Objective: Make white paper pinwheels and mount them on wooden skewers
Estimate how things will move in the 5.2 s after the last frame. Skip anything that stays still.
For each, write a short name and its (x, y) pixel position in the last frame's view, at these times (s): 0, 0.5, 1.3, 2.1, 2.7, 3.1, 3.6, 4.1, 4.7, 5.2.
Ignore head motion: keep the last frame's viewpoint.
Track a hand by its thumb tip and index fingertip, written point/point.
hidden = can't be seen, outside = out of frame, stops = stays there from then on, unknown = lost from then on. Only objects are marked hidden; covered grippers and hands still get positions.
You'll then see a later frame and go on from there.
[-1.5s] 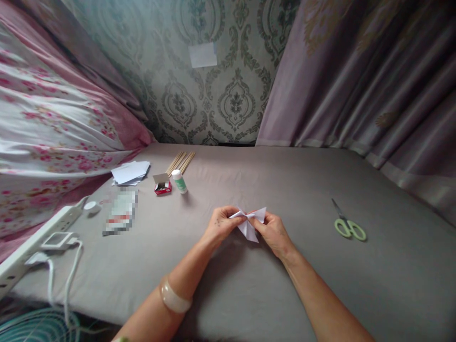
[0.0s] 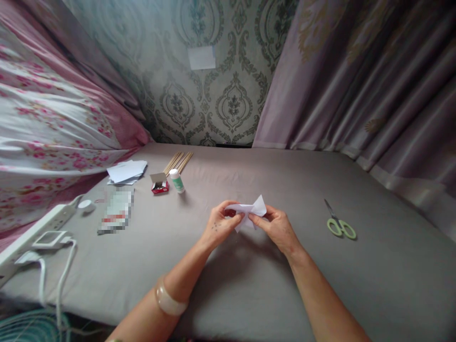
white paper pinwheel: (248, 213) (254, 208) (251, 209) (249, 209) (250, 210) (258, 202) (282, 195) (281, 207) (291, 215) (292, 217)
wooden skewer: hidden hidden hidden hidden (201, 162) (224, 176) (238, 208) (250, 226) (257, 231) (260, 230)
bunch of wooden skewers: (184, 162) (184, 162) (184, 160) (195, 159) (201, 165) stops
left hand: (246, 215)/(243, 208) (219, 194)/(220, 197) (194, 166)/(187, 160) (196, 165)/(190, 162) (205, 165)/(208, 165) (229, 176)/(229, 171) (243, 200)/(246, 192) (257, 216)/(258, 210) (264, 224)/(266, 215) (266, 228)/(268, 220)
right hand: (249, 215)/(248, 213) (256, 208)/(255, 206) (252, 209)/(250, 207) (251, 208)/(248, 207) (252, 208)/(250, 207) (261, 204)/(258, 201) (282, 200)/(279, 198) (282, 205)/(278, 205) (287, 205)/(285, 213) (288, 208)/(287, 214)

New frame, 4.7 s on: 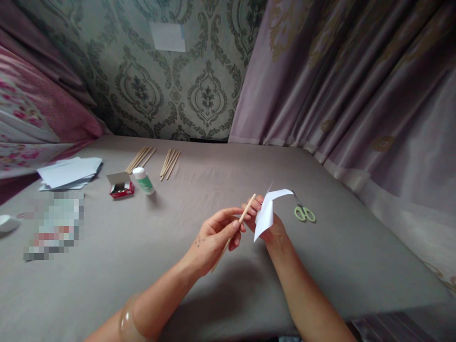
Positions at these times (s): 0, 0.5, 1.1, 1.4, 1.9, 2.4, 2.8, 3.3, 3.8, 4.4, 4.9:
white paper pinwheel: (266, 210) (268, 213) (266, 213) (265, 212) (262, 213) (262, 213) (262, 213) (262, 213) (261, 213) (244, 198) (244, 190)
wooden skewer: (235, 231) (238, 229) (237, 234) (237, 234) (238, 234) (238, 234) (238, 234) (238, 234) (238, 234) (229, 235) (233, 220)
left hand: (242, 223)/(243, 213) (244, 227)/(245, 218) (243, 225)/(248, 219) (243, 225)/(250, 220) (245, 225)/(250, 219) (244, 226)/(250, 220) (245, 225)/(249, 220) (244, 226)/(249, 221) (245, 227)/(249, 221) (238, 219)/(239, 219) (236, 215)/(240, 210)
right hand: (263, 201)/(261, 209) (264, 204)/(263, 210) (261, 207)/(262, 210) (260, 207)/(261, 211) (263, 208)/(259, 214) (263, 208)/(260, 214) (264, 208)/(261, 214) (262, 208)/(260, 214) (263, 208)/(260, 214) (248, 201)/(245, 198) (246, 193)/(245, 190)

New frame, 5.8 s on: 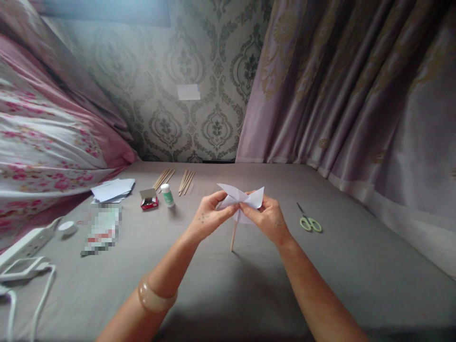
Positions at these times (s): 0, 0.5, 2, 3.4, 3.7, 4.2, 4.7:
white paper pinwheel: (240, 202) (237, 214) (241, 207) (242, 184) (245, 185) stops
wooden skewer: (235, 226) (233, 231) (236, 231) (237, 208) (239, 209) stops
left hand: (241, 207)/(242, 198) (235, 220)/(237, 209) (242, 214)/(242, 210) (239, 228)/(240, 231) stops
right hand: (240, 205)/(241, 200) (238, 216)/(237, 209) (242, 209)/(241, 205) (252, 214)/(243, 215) (256, 209)/(252, 198) (263, 206)/(268, 186) (259, 208)/(253, 201)

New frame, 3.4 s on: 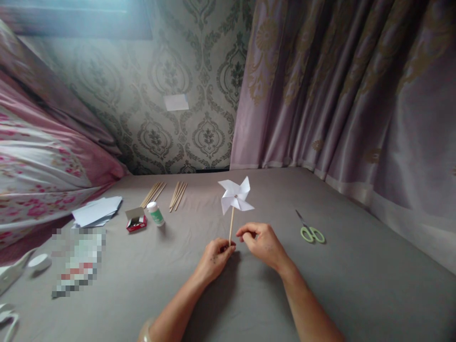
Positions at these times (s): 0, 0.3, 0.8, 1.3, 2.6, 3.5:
white paper pinwheel: (236, 196) (239, 197) (243, 199) (241, 197) (202, 191) (194, 196)
wooden skewer: (232, 223) (234, 224) (235, 227) (235, 226) (213, 214) (213, 215)
left hand: (235, 247)/(237, 250) (236, 249)/(237, 251) (236, 250)/(239, 252) (237, 250)/(238, 253) (227, 235)/(231, 235) (227, 236)/(227, 239)
right hand: (248, 231)/(238, 233) (251, 226)/(247, 212) (259, 222)/(264, 198) (254, 225)/(248, 216) (221, 238)/(222, 239) (224, 240)/(228, 240)

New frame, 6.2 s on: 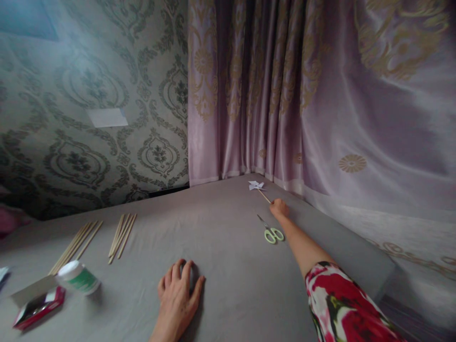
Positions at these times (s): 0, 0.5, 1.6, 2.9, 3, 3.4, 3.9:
green-handled scissors: (271, 232) (271, 232) (271, 232) (276, 240) (281, 245) (298, 266) (285, 261)
left hand: (196, 277)/(192, 264) (196, 277)/(191, 264) (197, 275)/(192, 263) (197, 279)/(195, 266) (197, 279)/(195, 266) (190, 279)/(193, 280) (180, 280)/(183, 283)

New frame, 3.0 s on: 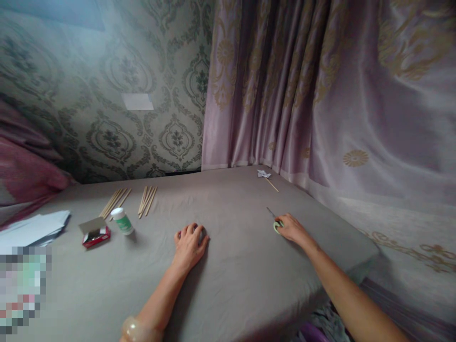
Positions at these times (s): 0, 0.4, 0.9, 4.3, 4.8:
green-handled scissors: (277, 221) (290, 238) (277, 228) stops
white paper square: hidden hidden hidden outside (60, 194)
left hand: (205, 236)/(204, 228) (200, 234)/(202, 236) (193, 234)/(195, 237) outside (45, 223)/(43, 201)
right hand: (278, 225)/(274, 221) (288, 237)/(286, 237) (233, 237)/(228, 234) unknown

